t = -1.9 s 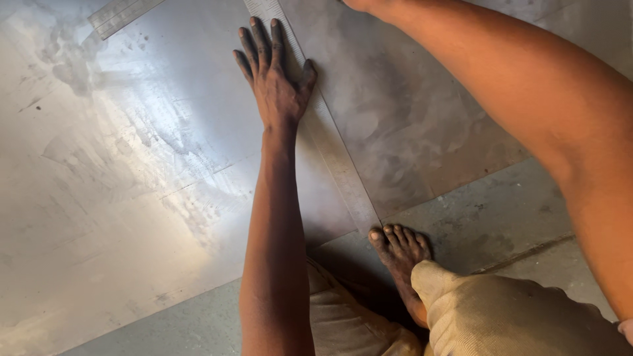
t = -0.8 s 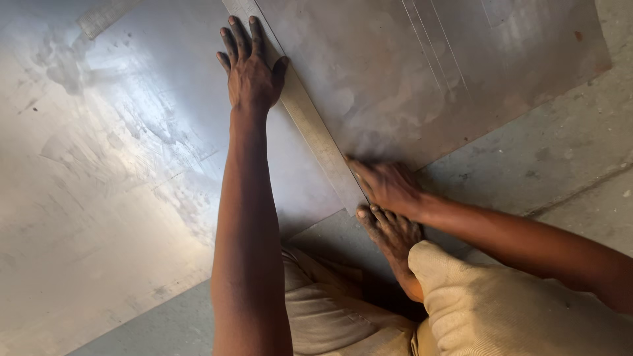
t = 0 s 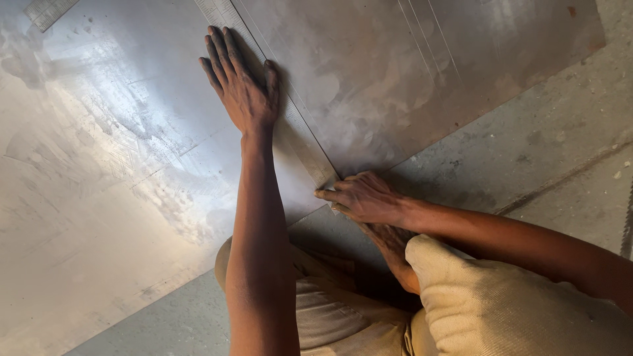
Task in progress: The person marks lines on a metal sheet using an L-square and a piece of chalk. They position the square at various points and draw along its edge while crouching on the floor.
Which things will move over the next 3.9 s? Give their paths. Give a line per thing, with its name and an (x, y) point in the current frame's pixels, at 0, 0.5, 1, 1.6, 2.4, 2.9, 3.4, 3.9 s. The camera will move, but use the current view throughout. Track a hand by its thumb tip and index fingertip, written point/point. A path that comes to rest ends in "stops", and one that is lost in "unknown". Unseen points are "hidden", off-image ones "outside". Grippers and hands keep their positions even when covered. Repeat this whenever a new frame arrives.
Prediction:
steel L-square: (267, 91) (268, 98) (264, 95) (264, 93) (281, 99) (283, 102) (271, 99) (251, 71)
yellow chalk piece: hidden hidden hidden hidden hidden hidden (355, 124) (409, 160)
left hand: (268, 64)/(221, 28) (270, 66)/(223, 31) (269, 65)/(221, 30) (272, 64)/(227, 26) (271, 63)/(225, 30) (262, 61)/(232, 34) (272, 88)/(242, 66) (337, 186)/(295, 175)

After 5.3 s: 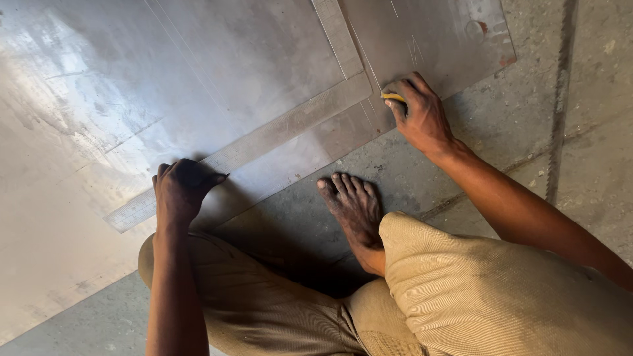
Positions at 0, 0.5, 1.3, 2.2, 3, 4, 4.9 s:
steel L-square: (240, 151) (237, 150) (238, 150) (242, 149) (249, 167) (247, 166) (245, 197)
yellow chalk piece: (393, 97) (392, 98) (361, 111) hidden (405, 120) (360, 127) (372, 139)
left hand: (222, 177)/(200, 175) (220, 176)/(201, 172) (219, 175)/(205, 171) (216, 176)/(212, 173) (229, 191)/(222, 189) (229, 191)/(218, 188) (238, 193)/(226, 212)
right hand: (387, 102)/(388, 92) (387, 106)/(389, 92) (359, 121)/(362, 107) (376, 146)/(375, 145) (399, 127)/(402, 117) (369, 131)/(368, 124) (373, 142)/(375, 130)

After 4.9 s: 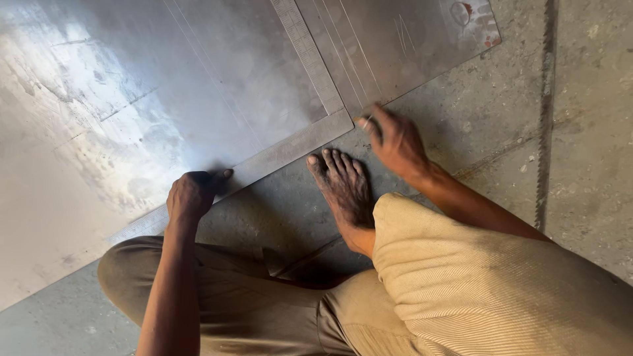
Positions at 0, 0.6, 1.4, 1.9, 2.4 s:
steel L-square: (237, 178) (236, 177) (237, 176) (219, 176) (317, 127)
yellow chalk piece: (362, 121) (349, 68) (330, 63) (358, 130) hidden
left hand: (230, 172)/(218, 192) (230, 171)/(221, 185) (231, 172)/(221, 182) (216, 165)/(201, 186) (256, 185)/(243, 162)
right hand: (363, 123)/(365, 112) (360, 79)/(361, 68) (342, 75)/(333, 56) (362, 139)/(353, 118) (386, 185)/(387, 142)

